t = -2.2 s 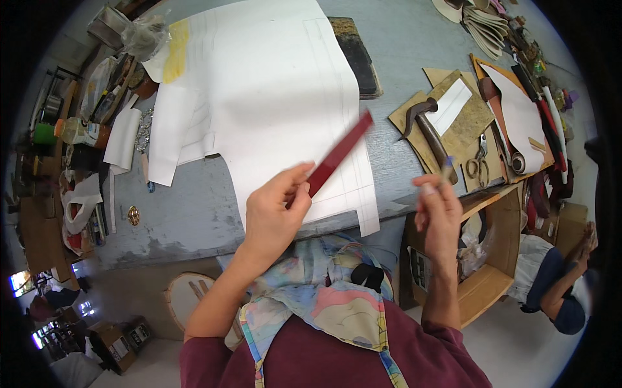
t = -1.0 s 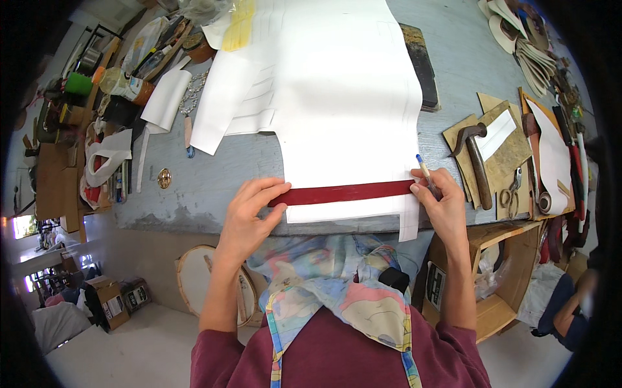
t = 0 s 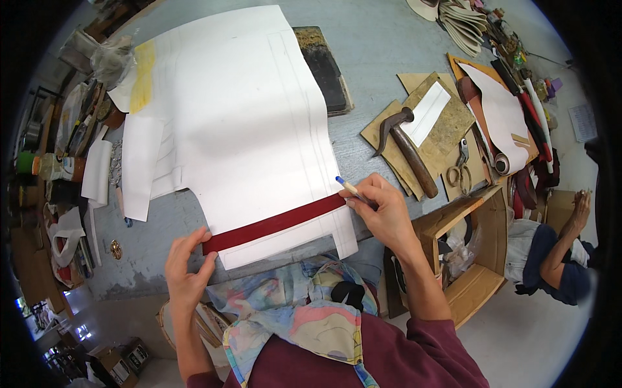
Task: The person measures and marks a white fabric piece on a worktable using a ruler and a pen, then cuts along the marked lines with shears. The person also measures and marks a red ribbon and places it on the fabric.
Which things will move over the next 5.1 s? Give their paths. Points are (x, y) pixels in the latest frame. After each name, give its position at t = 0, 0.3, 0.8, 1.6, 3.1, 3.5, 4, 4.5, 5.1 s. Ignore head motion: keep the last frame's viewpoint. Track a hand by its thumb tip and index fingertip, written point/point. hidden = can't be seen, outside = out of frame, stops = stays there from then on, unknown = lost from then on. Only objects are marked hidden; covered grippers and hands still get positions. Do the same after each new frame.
pen with blue cap: (353, 190) (352, 190) (356, 190) (365, 185) (273, 216) (255, 234) (252, 229) (353, 196) (375, 194)
left hand: (211, 255)/(203, 228) (211, 257)/(202, 229) (214, 257)/(202, 229) (220, 257)/(212, 233) (306, 256)/(291, 233) (310, 252)/(288, 230) (310, 252)/(286, 230) (292, 251)/(291, 223) (261, 235)/(290, 216)
right hand: (350, 203)/(344, 191) (350, 204)/(344, 193) (353, 203)/(347, 191) (358, 200)/(352, 191) (261, 220)/(254, 218) (242, 243)/(236, 238) (236, 238)/(231, 233) (335, 198)/(331, 198) (358, 190)/(355, 187)

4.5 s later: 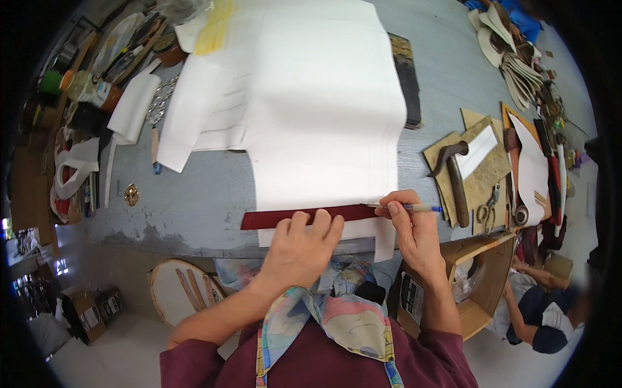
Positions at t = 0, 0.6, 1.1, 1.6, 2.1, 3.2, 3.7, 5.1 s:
dark red ribbon strip: (316, 216) (329, 213) (326, 214) (326, 215) (322, 215) (323, 215) (322, 215) (320, 209)
pen with blue cap: (405, 207) (422, 210) (420, 212) (422, 222) (311, 241) (309, 244) (360, 239) (395, 207)
left hand: (329, 243)/(338, 215) (306, 219)/(339, 209) (304, 217)/(348, 209) (307, 215)/(349, 209) (308, 212)/(349, 208) (305, 211)/(348, 209) (305, 211)/(350, 210) (298, 206)/(342, 208)
right hand: (390, 204)/(383, 202) (409, 202)/(406, 199) (407, 205)/(405, 201) (410, 217)/(409, 212) (293, 245)/(288, 237) (294, 248)/(289, 239) (340, 237)/(337, 229) (390, 208)/(395, 203)

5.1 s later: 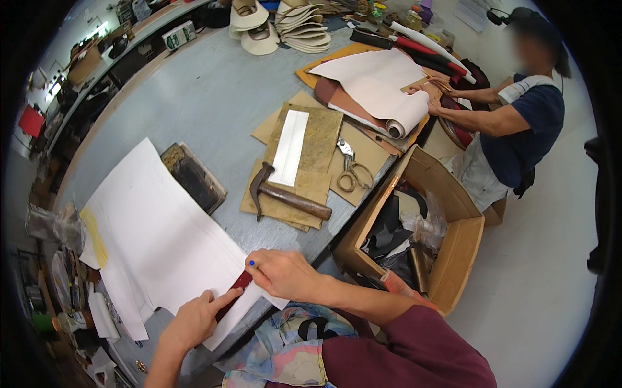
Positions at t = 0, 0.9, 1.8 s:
dark red ribbon strip: (224, 304) (221, 299) (216, 313)
pen with blue cap: (255, 266) (217, 261) (323, 141)
left hand: (212, 312)/(237, 291) (220, 323)/(227, 292) (222, 328)/(227, 299)
right hand: (250, 270)/(252, 263) (226, 271)/(227, 264) (317, 138)/(303, 150)

